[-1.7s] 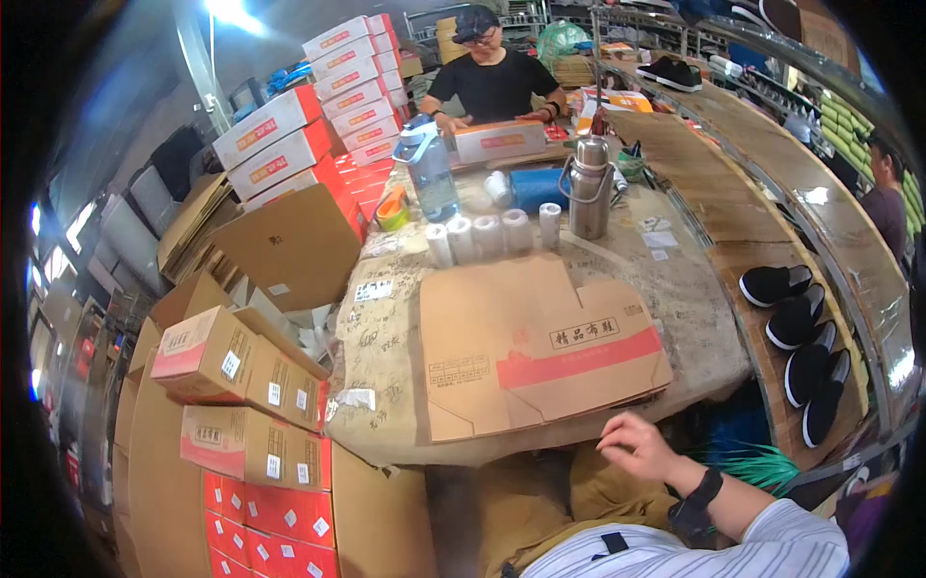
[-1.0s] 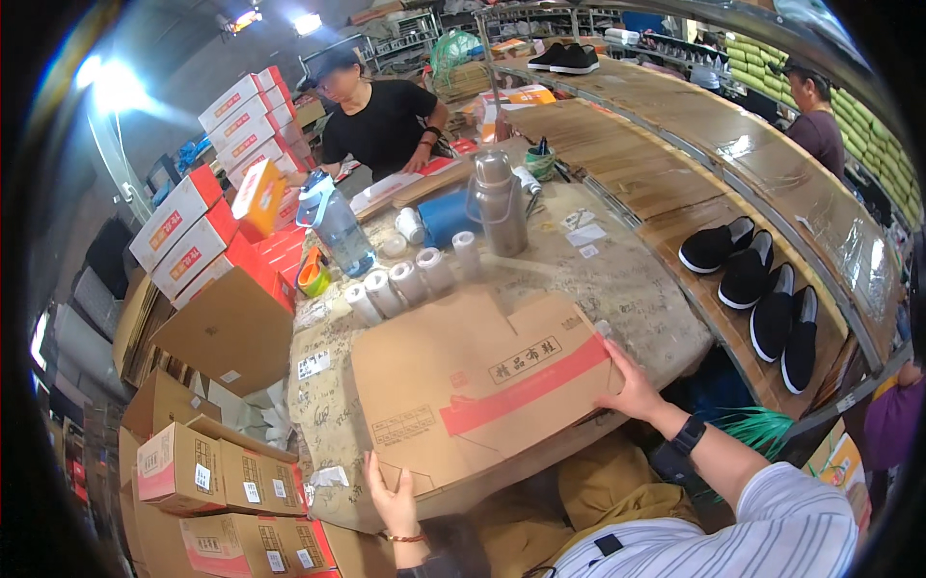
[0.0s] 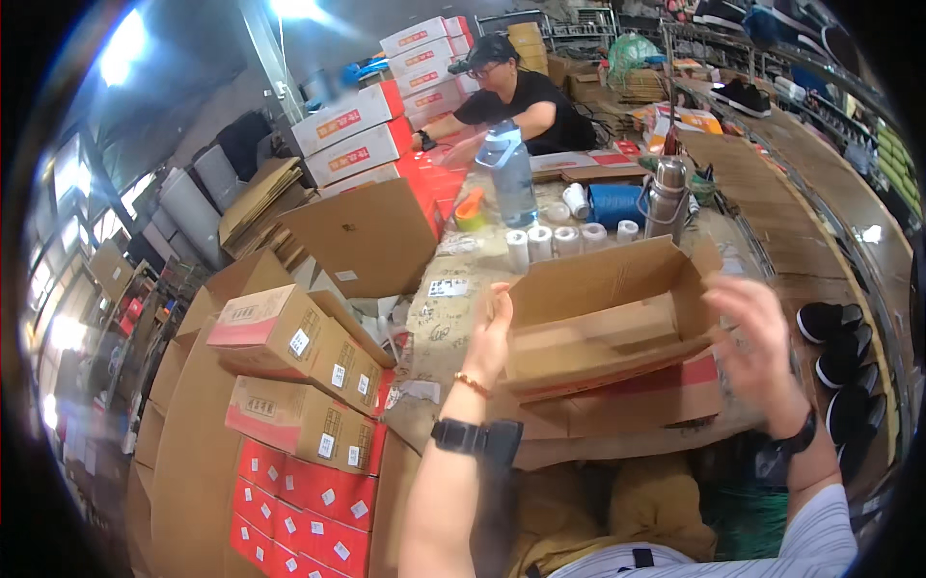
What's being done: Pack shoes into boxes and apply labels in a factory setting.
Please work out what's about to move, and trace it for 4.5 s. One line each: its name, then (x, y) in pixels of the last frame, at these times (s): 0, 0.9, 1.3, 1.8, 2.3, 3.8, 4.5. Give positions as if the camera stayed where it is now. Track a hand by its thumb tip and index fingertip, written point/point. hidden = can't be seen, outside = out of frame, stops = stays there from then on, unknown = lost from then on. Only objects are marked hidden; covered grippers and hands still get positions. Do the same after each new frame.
brown shoe box with red stripe: (611, 318) (616, 326) (635, 319) (614, 323) (605, 325) (611, 305) (616, 349)
pair of black cloth shoes: (836, 338) (836, 338) (836, 338) (853, 348) (813, 323) (614, 343) hidden
left hand: (502, 297)/(508, 288) (564, 328)/(553, 296) (557, 288)/(536, 251) (577, 340)/(566, 301) (564, 347)/(555, 304) (503, 334)/(478, 295) (573, 399)/(580, 326)
right hand: (724, 327)/(714, 294) (676, 307)/(679, 257) (716, 271)/(717, 270) (814, 314)/(824, 309) (822, 312)/(813, 312) (709, 279)/(711, 278) (684, 382)/(651, 312)

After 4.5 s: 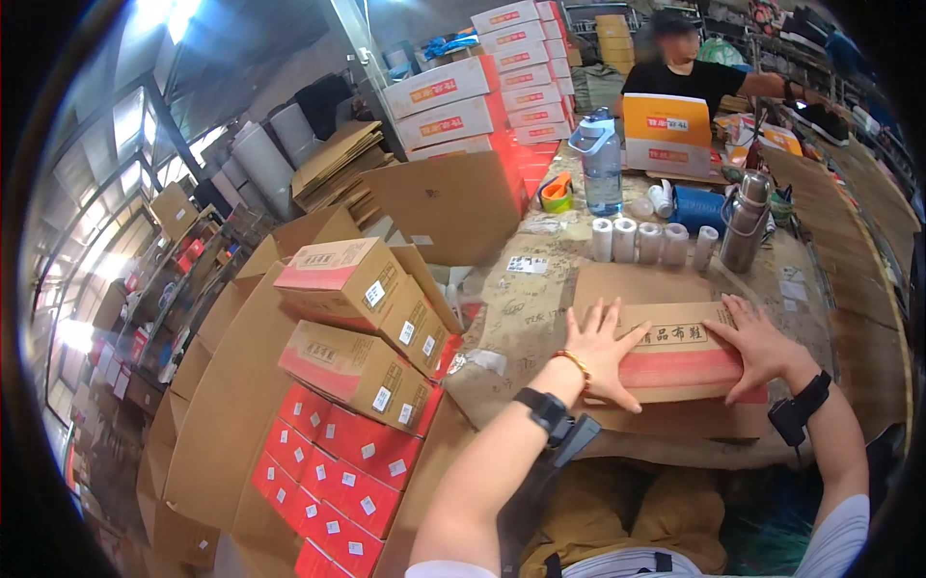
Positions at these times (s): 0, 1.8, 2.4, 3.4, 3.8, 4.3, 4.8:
brown shoe box with red stripe: (677, 351) (332, 463) (354, 436) (406, 434) stops
brown shoe box with red stripe: (658, 289) (658, 289) (658, 289) (680, 352) (714, 341) (686, 329) (672, 331)
left hand: (628, 394)/(646, 324) (358, 506)/(365, 476) (330, 463)/(335, 457) (569, 414)/(548, 374) (605, 386)/(575, 321) (629, 314)/(599, 284) (625, 331)/(604, 278)
right hand: (732, 396)/(713, 322) (605, 457)/(565, 457) (587, 503)/(582, 502) (732, 438)/(760, 397) (819, 375)/(841, 331) (711, 337)/(712, 318) (749, 314)/(765, 272)

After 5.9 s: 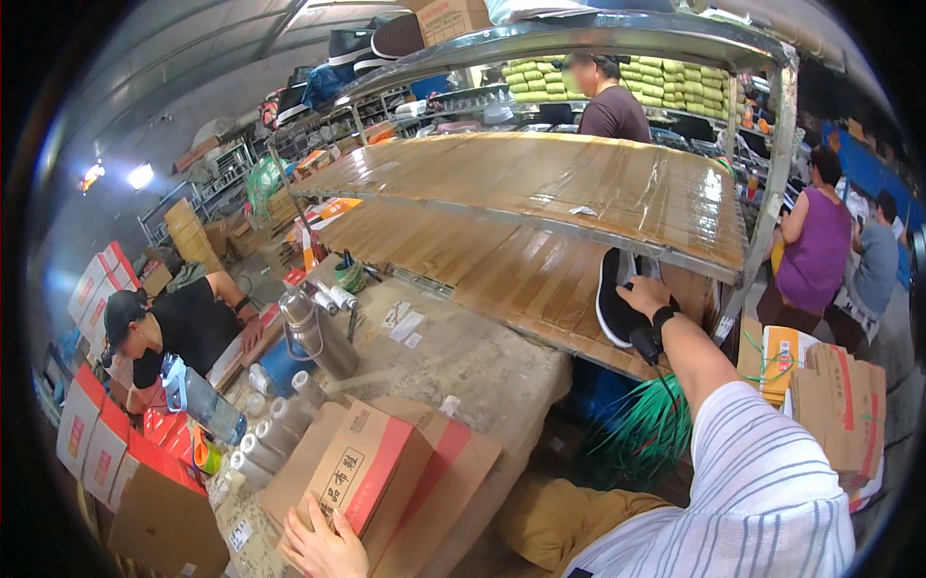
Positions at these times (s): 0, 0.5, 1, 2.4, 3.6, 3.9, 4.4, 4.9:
brown shoe box with red stripe: (352, 474) (323, 472) (298, 492) (359, 496) (361, 526) outside hidden hidden
brown shoe box with red stripe: (449, 484) (449, 484) (449, 484) (449, 484) (449, 484) (449, 484) (449, 484) (359, 505)
black cloth shoe with white sole: (618, 298) (484, 399) (359, 438) (383, 502) hidden hidden hidden hidden
black cloth shoe with white sole: (655, 296) (524, 338) (473, 400) (405, 507) hidden hidden hidden hidden
left hand: (335, 513)/(307, 497) (351, 530)/(327, 511) (372, 504)/(336, 484) (307, 552)/(288, 543) outside outside unknown
right hand: (620, 289)/(630, 283) (516, 341)/(486, 343) (470, 396)/(440, 415) (396, 384)/(390, 362) (425, 452)/(387, 427) (368, 544)/(325, 508) (395, 505)/(374, 490) (413, 464)/(398, 449)

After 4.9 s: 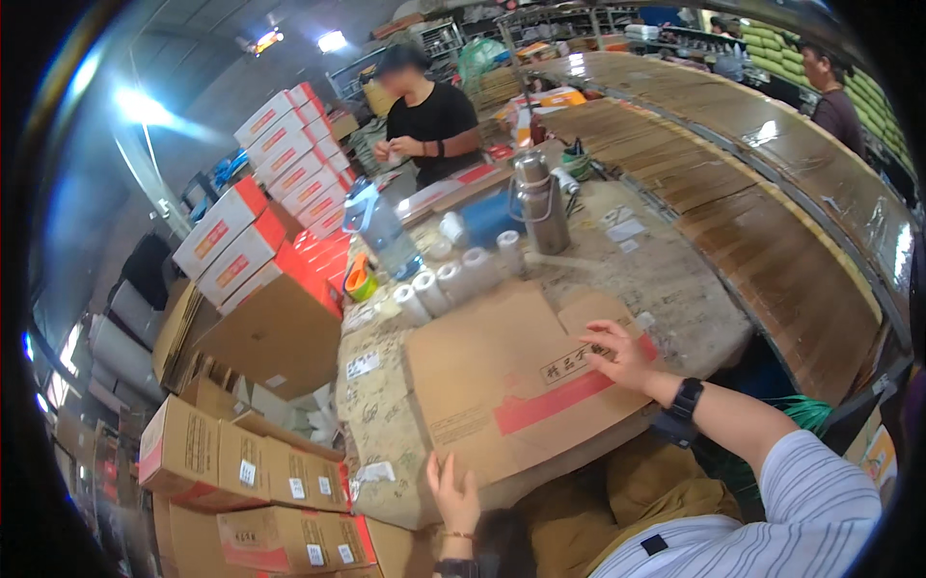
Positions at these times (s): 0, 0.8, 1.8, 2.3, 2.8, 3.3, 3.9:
brown shoe box with red stripe: (521, 379) (527, 373) (539, 350) (532, 354) (542, 366) (503, 300) (489, 314)
left hand: (466, 476)/(444, 454) (428, 469)/(398, 442) (474, 384)/(419, 341) (465, 380)/(417, 339) (475, 386)/(439, 345) (427, 414)/(420, 400) (417, 453)/(401, 447)
right hand: (591, 362)/(585, 341) (653, 363)/(636, 327) (611, 255)/(610, 233) (572, 302)/(555, 248) (584, 324)/(578, 282) (615, 278)/(614, 272) (658, 321)/(658, 305)

